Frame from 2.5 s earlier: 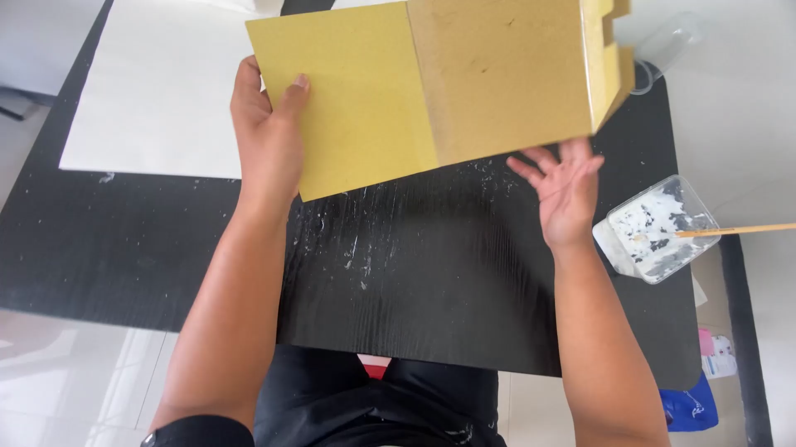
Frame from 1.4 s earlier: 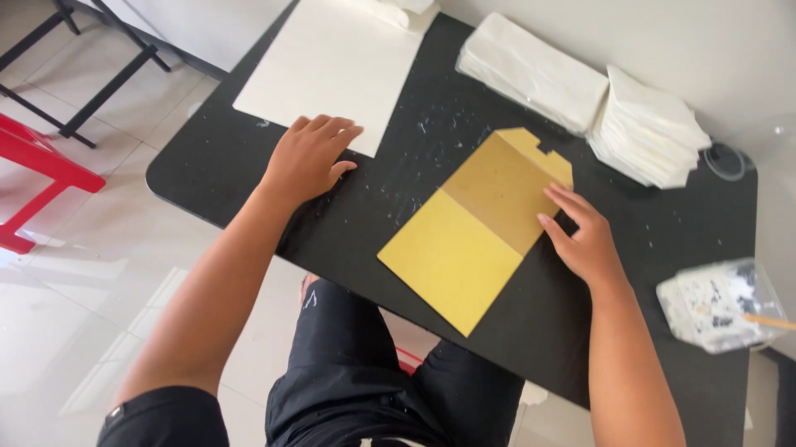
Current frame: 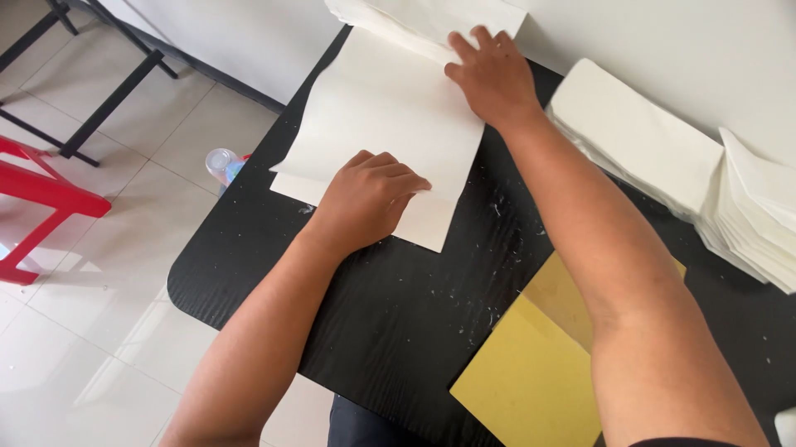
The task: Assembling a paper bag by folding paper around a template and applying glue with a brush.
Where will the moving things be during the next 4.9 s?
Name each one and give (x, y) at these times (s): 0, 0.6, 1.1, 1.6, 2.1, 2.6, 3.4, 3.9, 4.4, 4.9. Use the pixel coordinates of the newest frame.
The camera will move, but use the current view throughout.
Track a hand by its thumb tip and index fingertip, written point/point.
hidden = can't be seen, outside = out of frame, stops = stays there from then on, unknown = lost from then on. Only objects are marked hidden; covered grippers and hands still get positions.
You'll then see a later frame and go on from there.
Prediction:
yellow cardboard template: (557, 323) (557, 323) (557, 323) (557, 323) (557, 323) (557, 323) (557, 323) (557, 323) (552, 324) (557, 340)
white paper sheet: (386, 118) (356, 106) (445, 183) (631, 303) outside (733, 356) (705, 292) (717, 306) (795, 299) (767, 284)
left hand: (414, 187)/(427, 187) (372, 155)/(403, 156) (348, 228)/(325, 204) (440, 221)/(451, 220) outside outside (631, 109)/(619, 113) (563, 185)/(578, 179) (587, 253)/(579, 237) (606, 258)/(599, 249)
right hand: (475, 70)/(463, 78) (477, 61)/(462, 68) (566, 195)/(547, 196) (780, 347)/(764, 335) outside/(697, 400) outside/(699, 329) outside (795, 308)/outside outside outside

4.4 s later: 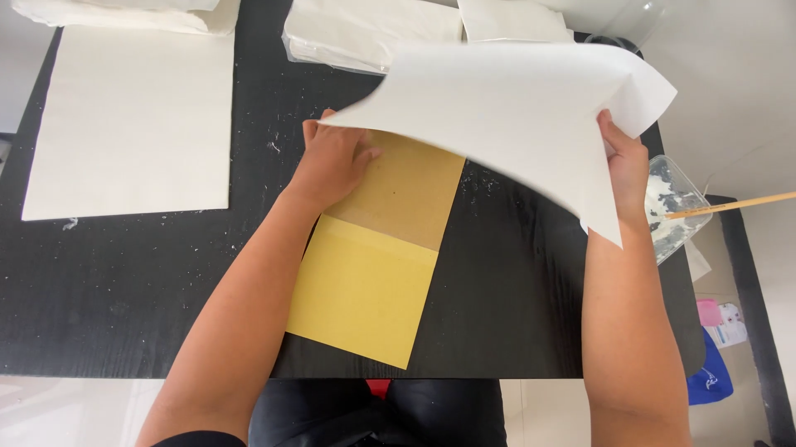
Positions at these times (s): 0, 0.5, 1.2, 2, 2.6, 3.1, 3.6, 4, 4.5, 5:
yellow cardboard template: (379, 230) (379, 241) (330, 312) (400, 258) (399, 250) stops
white paper sheet: (504, 112) (491, 109) (451, 149) (466, 178) stops
left hand: (373, 153)/(365, 142) (379, 149)/(378, 144) (319, 137)/(335, 149) (360, 141)/(365, 134) (375, 139)/(376, 136) (374, 141)/(376, 142) (374, 141)/(377, 140) (405, 177)/(397, 123) (427, 240)/(417, 162) (426, 241)/(416, 158)
right hand: (601, 103)/(597, 96) (575, 108)/(595, 102) (529, 144)/(541, 126) (472, 173)/(478, 143) (473, 175)/(478, 144) (473, 174)/(477, 143) (472, 173)/(477, 143) (472, 173)/(478, 144) (473, 173)/(478, 144) (472, 175)/(490, 136)

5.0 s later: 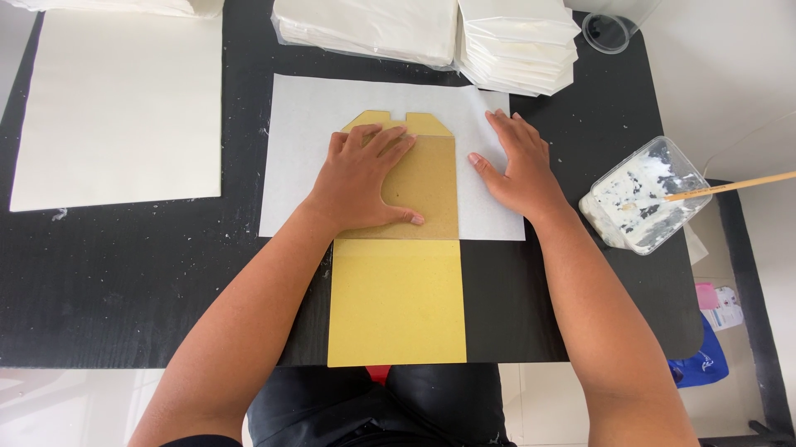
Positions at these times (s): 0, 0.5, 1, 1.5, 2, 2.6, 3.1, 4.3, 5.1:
white paper sheet: (463, 159) (464, 157) (317, 153) (318, 149) (404, 160) (410, 122) (413, 183) (413, 122) (413, 121)
left hand: (424, 225)/(413, 141) (425, 224)/(410, 145) (383, 181)/(402, 139) (402, 196)/(402, 150) (403, 203)/(396, 147) (461, 200)/(456, 155) (463, 145)/(461, 92) (457, 200)/(461, 155) (456, 193)/(457, 152)
right hand: (471, 157)/(488, 117) (511, 149)/(530, 102) (407, 158)/(400, 90) (406, 154)/(405, 115) (425, 276)/(439, 232) (428, 276)/(448, 233) stops

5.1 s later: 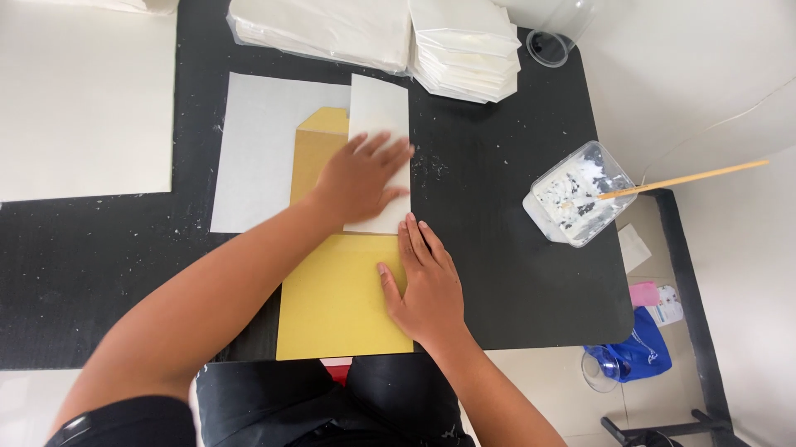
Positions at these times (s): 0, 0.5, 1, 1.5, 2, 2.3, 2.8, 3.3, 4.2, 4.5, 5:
yellow cardboard template: (350, 236) (351, 261) (353, 242) (354, 236) stops
white paper sheet: (367, 122) (366, 150) (356, 149) (280, 144) (288, 144) (283, 131) (288, 149) (353, 169) (355, 157) stops
left hand: (409, 191)/(410, 152) (388, 225)/(402, 198) (358, 218)/(357, 194) (336, 197)/(347, 179) (281, 163)/(247, 118) (285, 143)/(245, 89) (248, 135)/(245, 131) (325, 136)/(323, 146) (351, 196)/(350, 152) (357, 183)/(349, 139) (354, 177)/(344, 135)
right hand: (381, 269)/(402, 228) (386, 268)/(404, 228) (372, 170)/(382, 154) (345, 140)/(357, 110) (345, 142)/(357, 110) (346, 142)/(358, 111) (348, 143)/(360, 111) (350, 144)/(361, 110) (365, 142)/(363, 109) (347, 135)/(362, 108) (342, 140)/(360, 108)

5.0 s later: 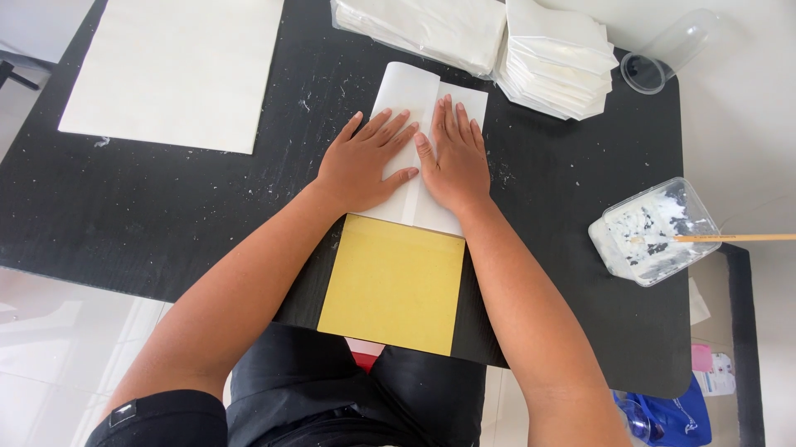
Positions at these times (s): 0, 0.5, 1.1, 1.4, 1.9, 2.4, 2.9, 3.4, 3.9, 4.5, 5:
yellow cardboard template: (405, 228) (405, 228) (405, 228) (405, 228) (405, 228) (405, 228) (406, 232) (427, 234) (496, 282) stops
white paper sheet: (417, 153) (420, 153) (433, 151) (439, 148) (438, 145) (415, 162) (417, 152) (440, 161) (520, 208) stops
left hand: (419, 171)/(416, 129) (424, 179)/(422, 131) (416, 179)/(404, 132) (421, 174)/(413, 124) (422, 173)/(413, 115) (422, 178)/(417, 128) (426, 181)/(424, 128) (444, 182)/(438, 131) (523, 232)/(519, 180) (532, 217)/(510, 171) (497, 241)/(481, 189)
right hand: (415, 133)/(437, 105) (419, 127)/(436, 99) (355, 107)/(370, 100) (358, 77)/(372, 53) (353, 98)/(374, 62) (378, 82)/(393, 36) (424, 348)/(452, 325) (473, 339)/(462, 321) (551, 387)/(535, 374) (503, 292)/(509, 265) (507, 291)/(509, 263)

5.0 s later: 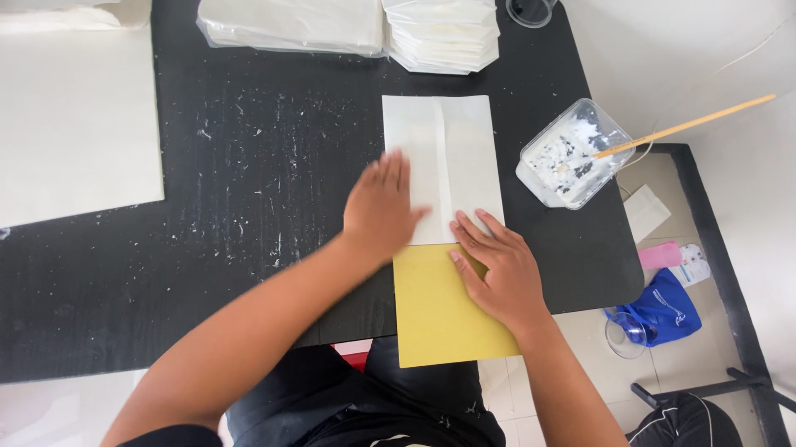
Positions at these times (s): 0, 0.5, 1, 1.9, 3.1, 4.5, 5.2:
wooden glue brush: (684, 127) (684, 127) (684, 127) (684, 127) (726, 145) (723, 147) (712, 144)
left hand: (433, 208)/(405, 164) (443, 284)/(426, 240) (415, 250)/(394, 198) (438, 231)/(442, 198) (439, 227)/(443, 190) (437, 226)/(442, 190) (437, 228)/(439, 198)
right hand: (451, 252)/(448, 226) (449, 253)/(448, 231) (445, 256)/(438, 238) (480, 232)/(461, 215) (682, 120)/(673, 129) (710, 122)/(688, 140) (677, 124)/(663, 129)

